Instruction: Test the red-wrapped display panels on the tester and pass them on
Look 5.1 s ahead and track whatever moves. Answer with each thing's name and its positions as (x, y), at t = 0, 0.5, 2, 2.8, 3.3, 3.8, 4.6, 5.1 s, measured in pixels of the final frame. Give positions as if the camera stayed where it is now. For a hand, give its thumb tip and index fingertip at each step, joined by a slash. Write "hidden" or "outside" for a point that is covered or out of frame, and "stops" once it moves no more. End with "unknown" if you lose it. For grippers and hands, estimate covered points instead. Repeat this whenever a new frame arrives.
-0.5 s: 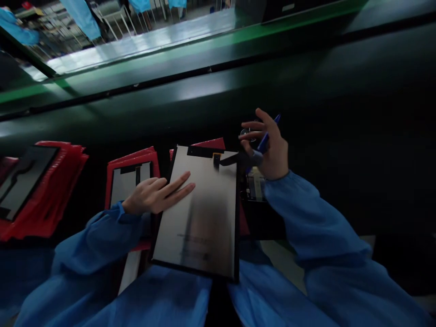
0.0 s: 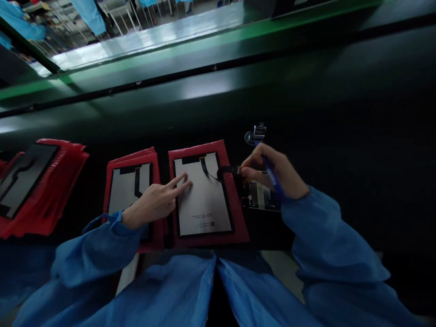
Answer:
display panel with black flex cable: (202, 195) (199, 190) (190, 198) (133, 201) (133, 203) stops
red bubble-wrap sleeve: (206, 193) (206, 193) (192, 197) (138, 204) stops
stack of red-wrapped panels: (35, 185) (35, 185) (35, 185) (35, 185) (35, 185) (46, 184) (43, 201) (60, 213)
blue pen: (270, 173) (237, 194) (250, 178) (161, 211) (158, 209) (167, 197) (162, 179) (79, 150)
tester ribbon cable: (244, 180) hidden (241, 181) (226, 182) (226, 182) (226, 182) hidden hidden
left hand: (173, 194)/(193, 180) (212, 195)/(213, 196) (164, 186)/(165, 186) (106, 208)/(112, 207) (41, 235)/(49, 232) (50, 223)/(56, 227) (84, 229)/(82, 241) (31, 275)/(68, 259)
right hand: (239, 171)/(259, 166) (217, 190)/(231, 189) (228, 175)/(242, 173) (150, 215)/(156, 180) (146, 211)/(153, 181) (153, 193)/(159, 174) (138, 172)/(143, 175) (64, 163)/(75, 149)

